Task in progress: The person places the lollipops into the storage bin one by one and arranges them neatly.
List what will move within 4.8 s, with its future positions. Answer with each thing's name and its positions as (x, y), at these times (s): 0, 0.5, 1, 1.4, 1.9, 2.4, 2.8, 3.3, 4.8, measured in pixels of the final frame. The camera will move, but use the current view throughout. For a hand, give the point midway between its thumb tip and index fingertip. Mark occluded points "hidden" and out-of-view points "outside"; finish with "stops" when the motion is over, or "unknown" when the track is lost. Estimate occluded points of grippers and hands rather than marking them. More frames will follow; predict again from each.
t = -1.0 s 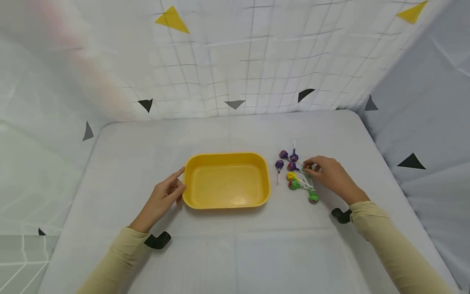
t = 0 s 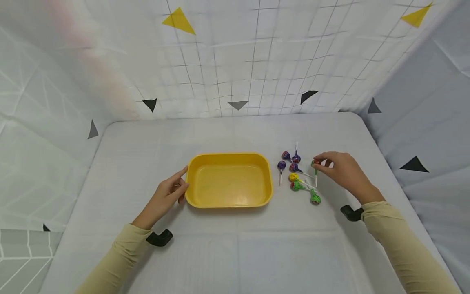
green and red lollipop: (316, 169) (305, 166) (290, 164) (277, 163) (258, 164) (246, 165) (237, 165) (227, 166) (198, 174)
right hand: (318, 165) (308, 163) (292, 160) (280, 159) (262, 161) (249, 161) (239, 161) (228, 164) (200, 171)

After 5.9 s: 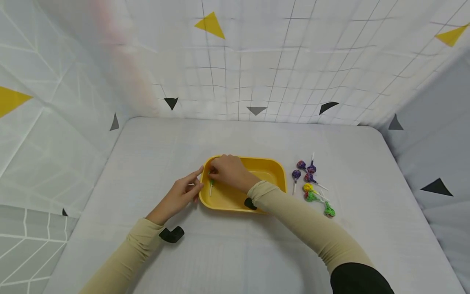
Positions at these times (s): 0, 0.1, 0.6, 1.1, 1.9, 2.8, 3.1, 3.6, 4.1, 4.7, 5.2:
right hand: (215, 175) (214, 175) (214, 175) (215, 174) (226, 173) (254, 170) (264, 172) (275, 174) (285, 178) (299, 181) (308, 190)

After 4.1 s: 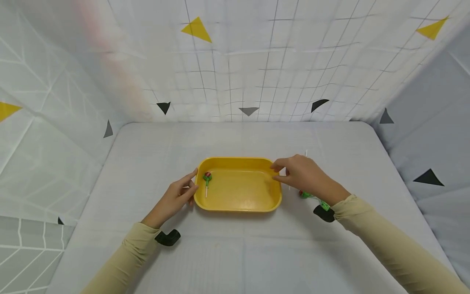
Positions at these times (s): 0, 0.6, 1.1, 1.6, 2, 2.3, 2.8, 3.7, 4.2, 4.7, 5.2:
green lollipop: (305, 194) (305, 194) (305, 194) (305, 193) (306, 192) (304, 192) (301, 195) (299, 193) (299, 189) (295, 182) (289, 174)
right hand: (277, 176) (292, 179) (302, 187) (307, 193) (309, 195) (306, 194) (303, 195) (302, 193) (302, 189) (299, 182) (293, 174)

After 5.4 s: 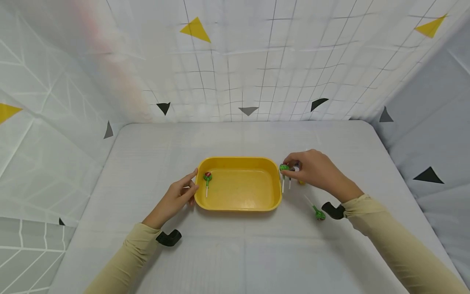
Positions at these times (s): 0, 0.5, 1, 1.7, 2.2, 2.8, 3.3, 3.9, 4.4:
green lollipop: (283, 171) (271, 169) (262, 168) (247, 170) (241, 169) (234, 170) (225, 173) (218, 176) (217, 178)
right hand: (288, 172) (275, 169) (265, 168) (250, 169) (245, 169) (237, 170) (229, 172) (223, 175) (222, 176)

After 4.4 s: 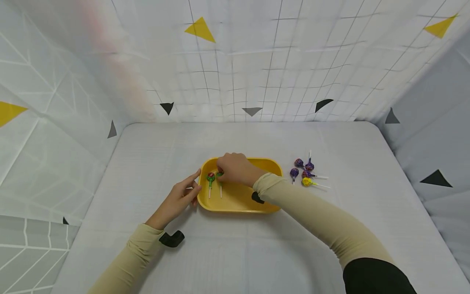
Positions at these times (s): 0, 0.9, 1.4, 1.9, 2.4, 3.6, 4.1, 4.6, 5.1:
right hand: (225, 177) (223, 178) (223, 179) (226, 176) (234, 175) (266, 165) (290, 170) (307, 183) (319, 197)

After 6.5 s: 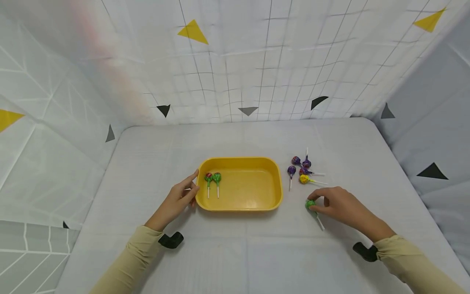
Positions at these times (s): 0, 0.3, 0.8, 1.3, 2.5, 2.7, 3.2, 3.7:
green lollipop: (312, 207) (312, 207) (311, 208) (307, 200) (282, 180) (279, 179) (269, 178) (260, 179)
right hand: (314, 207) (314, 207) (312, 207) (309, 199) (285, 181) (281, 179) (272, 178) (263, 178)

